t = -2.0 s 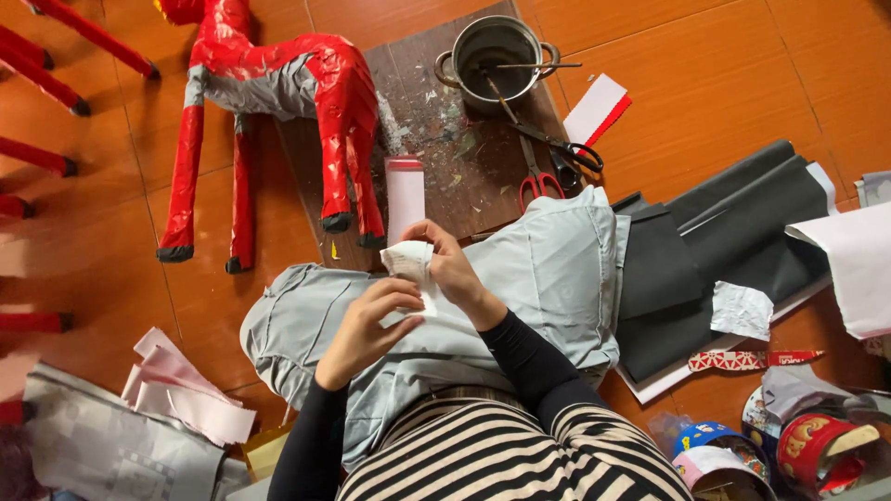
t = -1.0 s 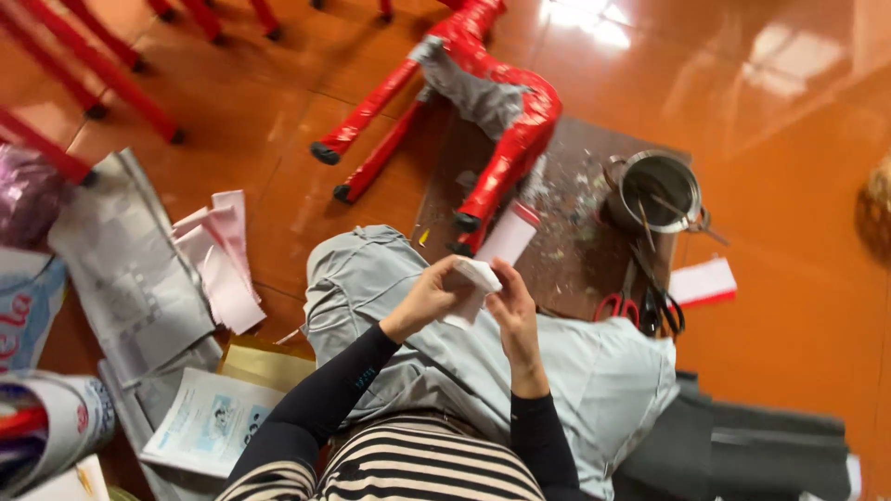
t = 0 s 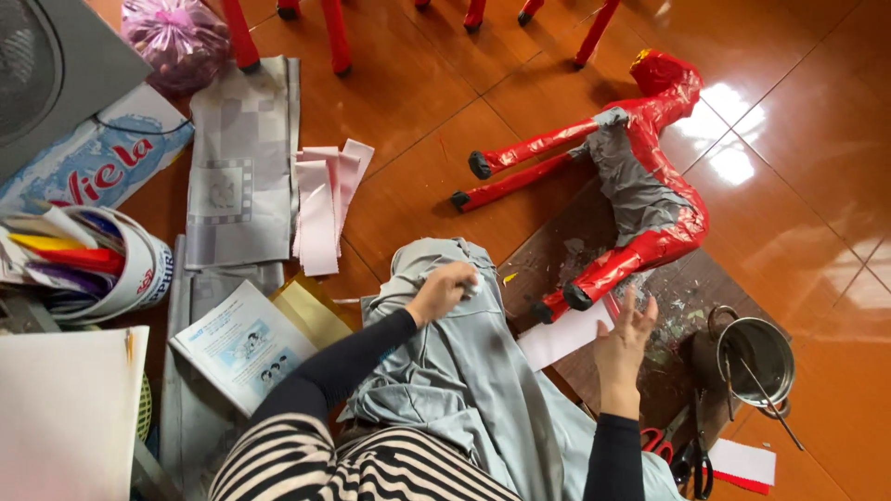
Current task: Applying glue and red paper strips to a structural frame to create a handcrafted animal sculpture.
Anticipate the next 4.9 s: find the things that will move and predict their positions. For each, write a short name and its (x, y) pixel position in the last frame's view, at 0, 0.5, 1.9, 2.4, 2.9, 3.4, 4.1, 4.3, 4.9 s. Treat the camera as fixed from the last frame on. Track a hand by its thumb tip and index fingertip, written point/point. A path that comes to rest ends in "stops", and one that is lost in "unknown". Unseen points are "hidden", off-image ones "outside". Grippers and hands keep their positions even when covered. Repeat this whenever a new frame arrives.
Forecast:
red paper horse sculpture: (645, 178) (636, 176) (543, 220) (533, 215) (540, 215) (624, 206) (641, 175) stops
red paper strip with white back: (742, 461) (742, 461) (742, 461) (742, 461) (742, 461) (742, 461) (742, 461) (742, 461) (761, 482)
left hand: (462, 289)/(473, 281) (458, 275)/(463, 259) (554, 295)/(557, 296) (546, 290)/(549, 291) (447, 207)/(444, 204) (499, 160)/(492, 143) (540, 352)/(548, 344) (546, 419)/(558, 410) (548, 424)/(558, 424)
right hand: (601, 319)/(631, 286) (584, 262)/(596, 244) (619, 356)/(625, 331) (615, 360)/(620, 334) (610, 360)/(616, 334) (619, 289)/(657, 277) (662, 411)/(658, 422) (761, 480)/(744, 475) (746, 478)/(746, 491)

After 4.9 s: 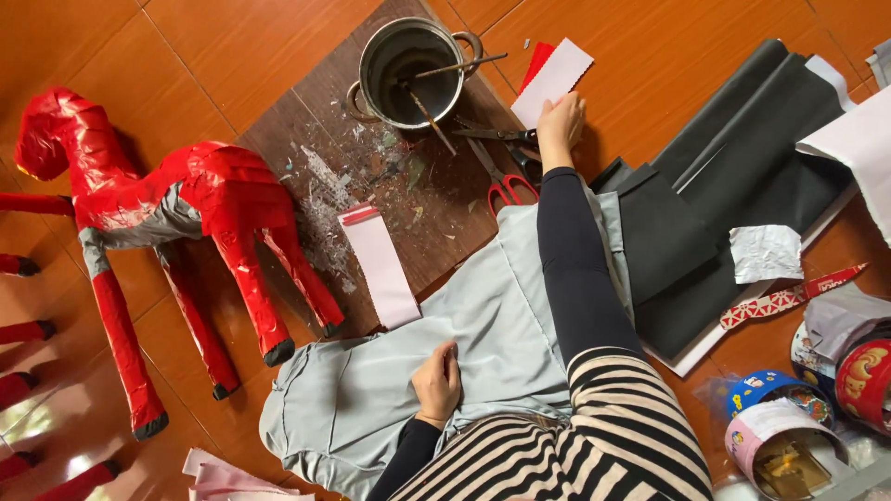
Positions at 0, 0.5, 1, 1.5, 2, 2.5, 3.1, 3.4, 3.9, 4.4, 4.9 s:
red paper strip with white back: (551, 82) (572, 71) (413, 195) (417, 261) (424, 256) (424, 252) (425, 256) (424, 248) (422, 253) (418, 254) (408, 257)
wooden glue brush stick: (432, 122) (432, 122) (432, 122) (429, 158) (425, 172) (445, 289) (358, 335) (388, 380) (377, 331) (353, 302) hidden
left hand: (452, 352)/(451, 343) (451, 349)/(451, 342) (414, 323)/(394, 292) (402, 326)/(396, 309) (407, 312)/(405, 300) (405, 305)/(409, 295) (401, 311)/(411, 302) (403, 306)/(410, 305) (401, 307)/(408, 301) (397, 308)/(406, 300) (390, 307)/(397, 301)
right hand: (545, 99)/(558, 101) (571, 97)/(577, 100) (442, 260)/(431, 252) (446, 169)/(445, 167) (456, 206)/(457, 193) (455, 260)/(447, 263) (432, 322)/(410, 313) (466, 370)/(452, 360) (461, 327)/(435, 314) (430, 297)/(405, 285) (471, 161)/(462, 152)

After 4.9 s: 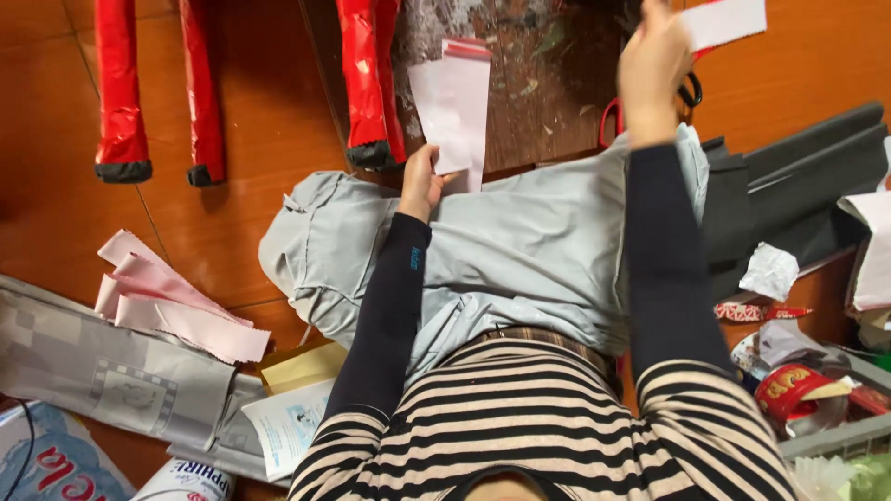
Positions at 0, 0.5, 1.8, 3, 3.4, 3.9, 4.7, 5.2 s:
red paper horse sculpture: (369, 56) (369, 56) (369, 56) outside outside outside outside outside
red paper strip with white back: (437, 114) (445, 119) (453, 76) (474, 186) (508, 328) (528, 69) (485, 31) (480, 33)
left hand: (435, 147)/(442, 144) (440, 151)/(447, 152) (410, 153)/(440, 156) (303, 99)/(241, 16) (415, 170)/(368, 102) (439, 178)/(404, 120) (464, 29)/outside (461, 36)/outside
right hand: (649, 20)/(648, 3) (501, 184)/(472, 168) (483, 99)/(475, 94) (515, 184)/(501, 183) (518, 285)/(506, 287) outside outside outside

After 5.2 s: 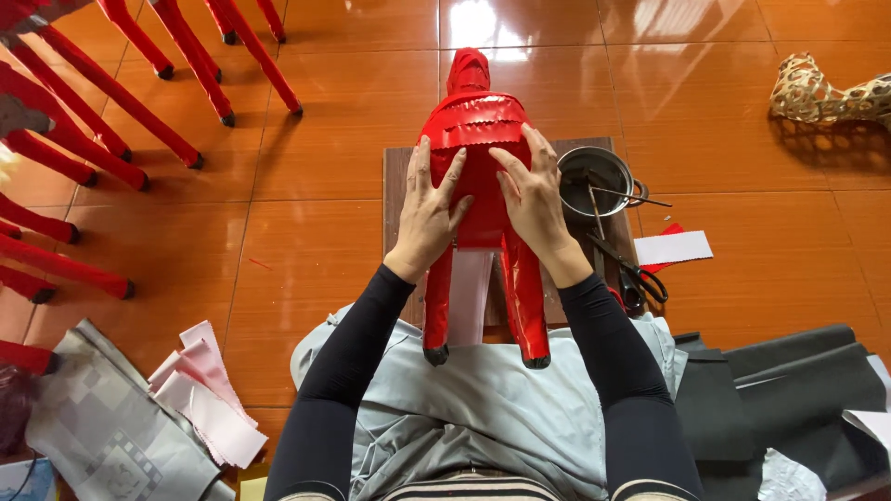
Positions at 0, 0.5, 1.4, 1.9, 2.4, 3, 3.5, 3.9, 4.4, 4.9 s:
red paper horse sculpture: (476, 139) (475, 137) (483, 144) (487, 145) (488, 143) (485, 142) (487, 144) (482, 141) (465, 119) (448, 105)
red paper strip with white back: (480, 195) (475, 188) (475, 179) (483, 181) (487, 177) (483, 174) (485, 175) (480, 173) (464, 149) (448, 130)
left hand: (471, 197)/(464, 150) (467, 197)/(445, 145) (468, 201)/(422, 153) (472, 205)/(425, 155) (468, 204)/(422, 156) (459, 218)/(411, 173) (449, 279)/(434, 240) (446, 275)/(441, 246) (440, 262)/(437, 240) (428, 249)/(430, 229)
right hand: (501, 175)/(495, 150) (496, 182)/(506, 139) (466, 212)/(485, 180) (480, 237)/(479, 214) (474, 233)/(479, 214) (475, 209)/(475, 198) (484, 202)/(486, 199) (479, 203)/(482, 197) (462, 169)/(469, 167) (442, 158)/(446, 144)

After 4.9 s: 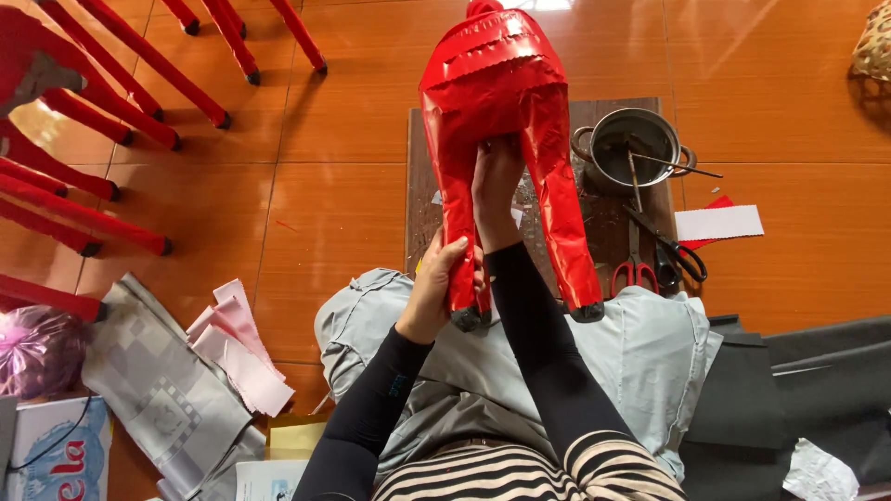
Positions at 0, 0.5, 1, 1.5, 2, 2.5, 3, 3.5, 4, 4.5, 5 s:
red paper horse sculpture: (491, 81) (482, 81) (497, 107) (484, 102) (487, 105) (482, 104) (477, 108) (488, 127) (488, 127) (488, 127) (506, 135)
red paper strip with white back: (490, 107) (483, 109) (498, 137) (488, 130) (489, 132) (483, 133) (474, 135) (489, 158) (489, 158) (489, 158) (506, 163)
left hand: (463, 241)/(465, 219) (449, 235)/(456, 216) (455, 258)/(459, 235) (462, 194)/(443, 140) (476, 163)/(468, 108) (471, 170)/(459, 107) (421, 234)/(402, 198) (386, 269)/(391, 264) (400, 270)/(407, 266) (404, 268)/(412, 265) (445, 264)/(448, 258)
right hand: (482, 138)/(487, 123) (481, 151)/(487, 139) (514, 174)/(509, 161) (513, 168)/(509, 126) (514, 164)/(501, 118) (514, 163)/(504, 115) (515, 165)/(520, 100) (524, 291)/(522, 274) (508, 320)/(510, 311) (496, 290)/(495, 302) (475, 308)/(466, 273)

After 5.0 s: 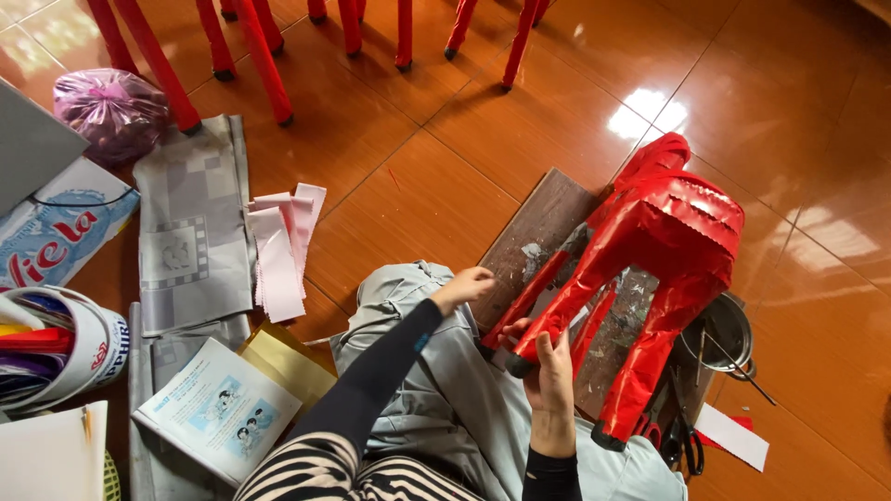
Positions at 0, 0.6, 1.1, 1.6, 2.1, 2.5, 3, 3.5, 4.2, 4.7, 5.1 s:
red paper horse sculpture: (671, 227) (674, 210) (656, 185) (578, 196) (553, 199) (572, 194) (567, 176) (571, 170) (578, 178) (565, 177) (567, 179)
left hand: (494, 281)/(496, 278) (515, 331)/(511, 312) (453, 218)/(445, 200) (452, 226)/(447, 210) (451, 230)/(447, 207) (441, 239)/(440, 217) (429, 228)/(420, 218) (431, 232)/(420, 220) (431, 239)/(424, 227) (430, 255)/(426, 240) (435, 256)/(424, 243)
right hand: (548, 335)/(543, 303) (527, 339)/(543, 317) (547, 302)/(563, 293) (549, 279)/(561, 269) (549, 286)/(569, 273) (545, 323)/(551, 323) (538, 325)/(541, 324) (538, 323)/(538, 322) (538, 330)/(540, 329) stops

